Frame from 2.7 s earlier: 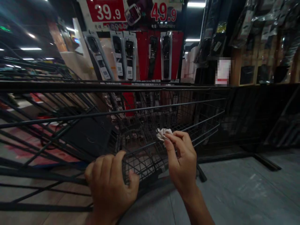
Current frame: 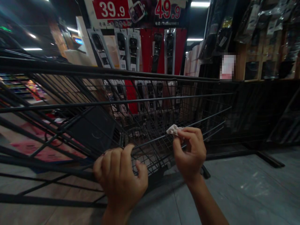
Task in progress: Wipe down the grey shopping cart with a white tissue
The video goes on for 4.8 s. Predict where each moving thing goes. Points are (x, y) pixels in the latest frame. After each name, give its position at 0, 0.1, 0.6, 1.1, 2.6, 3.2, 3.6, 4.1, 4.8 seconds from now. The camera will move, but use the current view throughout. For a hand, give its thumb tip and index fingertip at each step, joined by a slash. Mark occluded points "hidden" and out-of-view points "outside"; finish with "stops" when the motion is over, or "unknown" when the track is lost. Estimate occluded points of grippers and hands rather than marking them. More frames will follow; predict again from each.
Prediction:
crumpled white tissue: (173, 130) (182, 127) (138, 155) (146, 162) (158, 151) (161, 159) (174, 157) (166, 149) (182, 155)
left hand: (137, 158)/(133, 148) (138, 159)/(134, 147) (134, 157)/(134, 147) (130, 160)/(132, 146) (142, 163)/(133, 150) (145, 160)/(133, 149) (145, 159)/(132, 149) (147, 156)/(132, 149) (142, 158)/(130, 148)
right hand: (179, 136)/(176, 135) (184, 133)/(182, 131) (142, 162)/(134, 162) (152, 168)/(145, 170) (165, 161)/(158, 158) (163, 165)/(158, 162) (178, 163)/(173, 163) (170, 155)/(165, 154) (183, 164)/(180, 165)

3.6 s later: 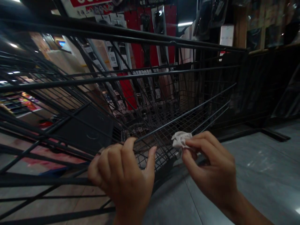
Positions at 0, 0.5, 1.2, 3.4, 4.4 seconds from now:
crumpled white tissue: (181, 141) (171, 135) (189, 139) (132, 182) (163, 172)
left hand: (150, 148)/(134, 139) (152, 145)/(134, 139) (146, 148)/(132, 139) (136, 196)/(132, 190) (138, 192)/(130, 184)
right hand: (186, 146)/(181, 147) (176, 140)/(170, 140) (191, 148)/(187, 150) (145, 188)/(134, 185) (171, 176)/(164, 175)

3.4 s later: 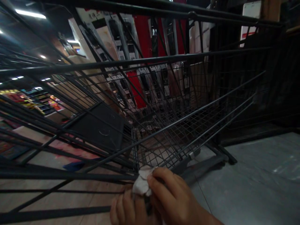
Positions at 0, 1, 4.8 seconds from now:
crumpled white tissue: (144, 181) (176, 172) (157, 177)
left hand: (148, 194)/(143, 188) (150, 191)/(141, 181) unknown
right hand: (157, 188)/(146, 184) (185, 177)/(177, 175) (165, 175)/(159, 176)

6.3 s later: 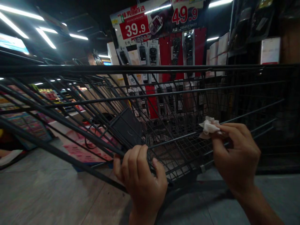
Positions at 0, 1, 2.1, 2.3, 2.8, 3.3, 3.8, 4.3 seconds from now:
crumpled white tissue: (210, 128) (164, 163) (174, 162) (173, 162) (175, 153) (173, 150) (178, 157) (170, 146)
left hand: (152, 161)/(148, 147) (151, 166)/(149, 147) (152, 167)/(148, 148) (154, 167)/(147, 147) (157, 173)/(148, 152) (167, 183)/(164, 161) (163, 178)/(148, 158) (166, 173)/(154, 155)
right hand: (215, 133)/(209, 130) (171, 173)/(164, 166) (180, 172)/(174, 168) (182, 169)/(175, 169) (185, 160)/(179, 161) (180, 158)/(176, 153) (184, 163)/(179, 157) (178, 151)/(172, 147)

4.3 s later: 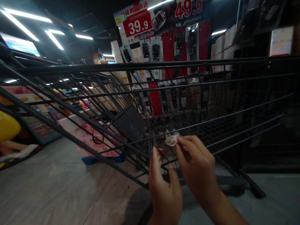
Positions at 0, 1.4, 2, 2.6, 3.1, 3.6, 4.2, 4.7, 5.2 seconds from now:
crumpled white tissue: (172, 139) (183, 139) (193, 152) (195, 139) (195, 146) (207, 122) (201, 139) (215, 141) (208, 132)
left hand: (167, 164)/(156, 147) (169, 167)/(161, 149) (170, 171)/(158, 149) (197, 138)/(206, 122) (196, 117)/(199, 112) (197, 120)/(192, 123) (192, 118)/(188, 125) (195, 124)/(188, 129) (195, 122)/(188, 130)
right hand: (179, 144)/(173, 140) (189, 143)/(183, 142) (201, 154)/(201, 162) (198, 144)/(194, 145) (202, 149)/(202, 155) (210, 128)/(207, 129) (206, 144)/(203, 149) (223, 146)/(221, 151) (210, 137)/(208, 142)

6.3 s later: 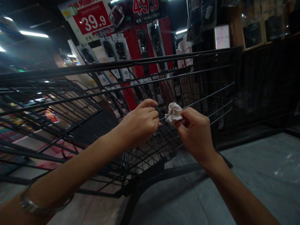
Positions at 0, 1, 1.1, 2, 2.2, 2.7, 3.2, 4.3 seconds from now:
crumpled white tissue: (173, 113) (193, 131) (193, 128) (155, 73) (169, 100) (159, 83) (171, 71) (178, 73)
left hand: (163, 123)/(154, 127) (161, 121)/(159, 126) (162, 121)/(160, 126) (158, 124)/(162, 126) (157, 124)/(161, 127) (150, 130)/(160, 124) (132, 87)/(123, 58) (134, 90)/(124, 64)
right hand: (177, 119)/(179, 127) (196, 134)/(193, 136) (196, 130)/(193, 132) (157, 83)/(148, 83) (168, 106)/(161, 106) (162, 92)/(154, 91) (172, 77)/(169, 68) (182, 78)/(176, 78)

